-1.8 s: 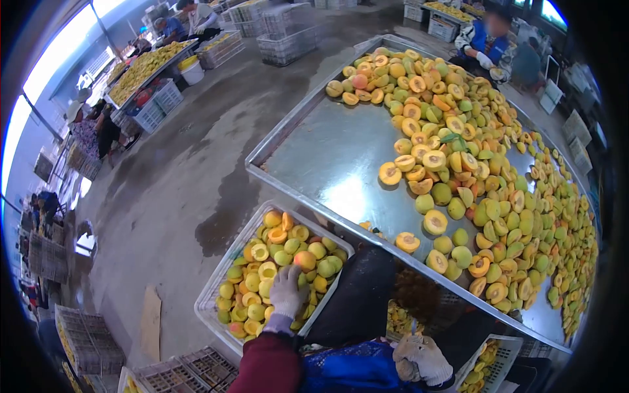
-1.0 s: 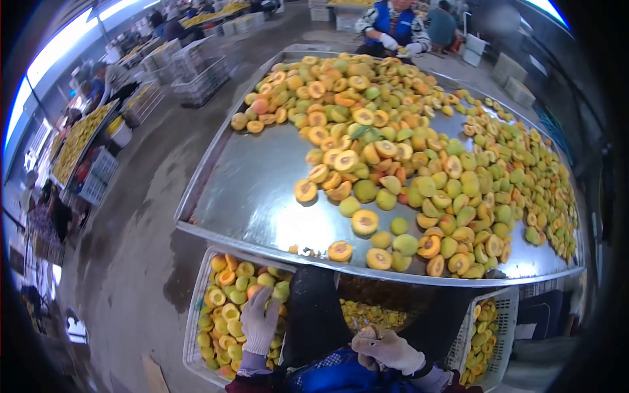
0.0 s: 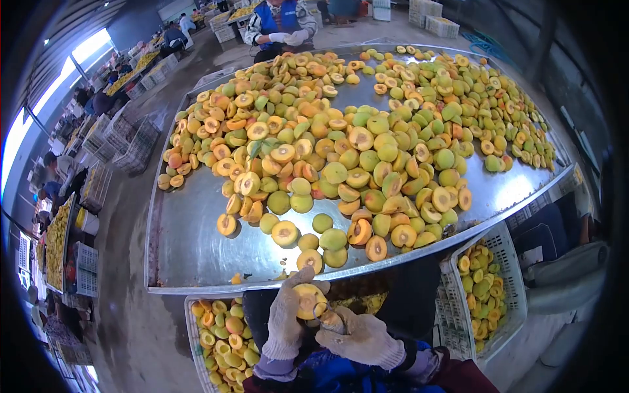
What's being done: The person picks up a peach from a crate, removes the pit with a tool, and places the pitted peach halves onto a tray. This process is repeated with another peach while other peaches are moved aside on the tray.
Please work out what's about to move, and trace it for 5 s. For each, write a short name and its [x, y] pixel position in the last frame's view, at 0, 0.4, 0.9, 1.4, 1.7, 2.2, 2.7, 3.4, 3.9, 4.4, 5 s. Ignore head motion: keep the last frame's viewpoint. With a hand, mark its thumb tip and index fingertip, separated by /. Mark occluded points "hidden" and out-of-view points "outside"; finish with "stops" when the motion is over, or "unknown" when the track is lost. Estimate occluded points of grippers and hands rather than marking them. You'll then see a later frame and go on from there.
metal pitting tool: [330, 318] [345, 311] [330, 324] [330, 329] [349, 326] [347, 318] [338, 323] hidden hidden hidden hidden
yellow peach half: [308, 301] [323, 309] [307, 311] [315, 318] [338, 317] [333, 309] [331, 314] hidden hidden hidden hidden
left hand: [291, 290]/[308, 276] [321, 312]/[325, 292] [277, 301]/[297, 280] [292, 319]/[306, 292] [337, 321]/[335, 291] [318, 302]/[333, 278] [315, 318]/[331, 290] [364, 307]/[364, 287] [361, 308]/[365, 293] [364, 328]/[369, 311] [365, 300]/[366, 290]
right hand: [316, 340]/[328, 319] [327, 323]/[346, 298] [314, 344]/[332, 321] [319, 346]/[325, 331] [333, 344]/[331, 348] [337, 338]/[340, 342] [330, 339]/[334, 340] [349, 343]/[347, 351] [353, 353]/[358, 363] [346, 363]/[356, 374] [347, 357]/[342, 362]

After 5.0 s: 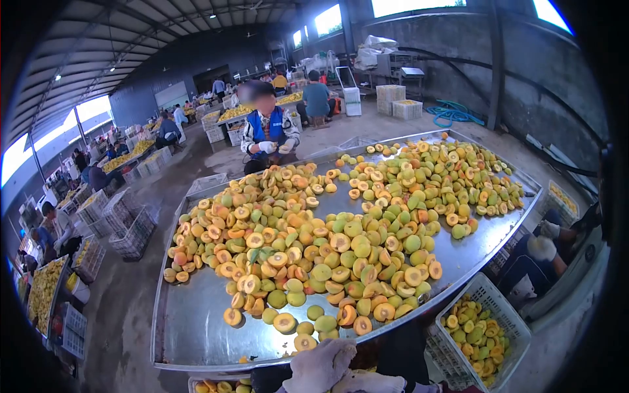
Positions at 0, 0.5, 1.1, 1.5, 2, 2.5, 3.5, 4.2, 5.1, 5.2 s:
metal pitting tool: hidden hidden [334, 380] [333, 370] [334, 366] [337, 368] [343, 374] stops
yellow peach half: hidden hidden [335, 368] [283, 360] [241, 349] stops
yellow peach half: [305, 343] [305, 343] [305, 343] [305, 343] [312, 339] [341, 344] [329, 361] [333, 366] [320, 358] [320, 357]
left hand: [350, 350]/[350, 344] [351, 354]/[353, 347] [317, 353]/[337, 350] [268, 335]/[270, 335] [314, 339]/[301, 334] [351, 350]/[331, 338] [317, 355]/[321, 344] [316, 360]/[327, 349] [325, 360]/[320, 345] [313, 355]/[318, 344]
right hand: [344, 391]/outside outside outside [332, 385]/[337, 392] [329, 378]/[340, 384] [335, 392]/[338, 389] [334, 387]/[338, 384] stops

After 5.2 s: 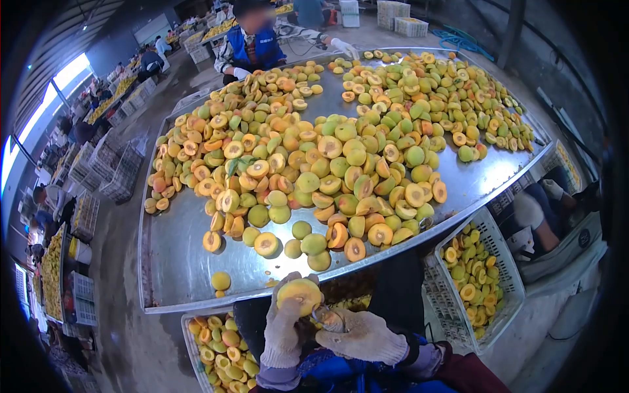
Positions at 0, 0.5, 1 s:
metal pitting tool: [328, 319] [324, 320] [337, 333]
yellow peach half: [299, 297] [306, 310] [324, 312]
left hand: [289, 297]/[297, 278] [279, 305]/[296, 284] [322, 307]/[321, 288]
right hand: [317, 339]/[323, 327] [314, 344]/[321, 324] [324, 353]/[328, 356]

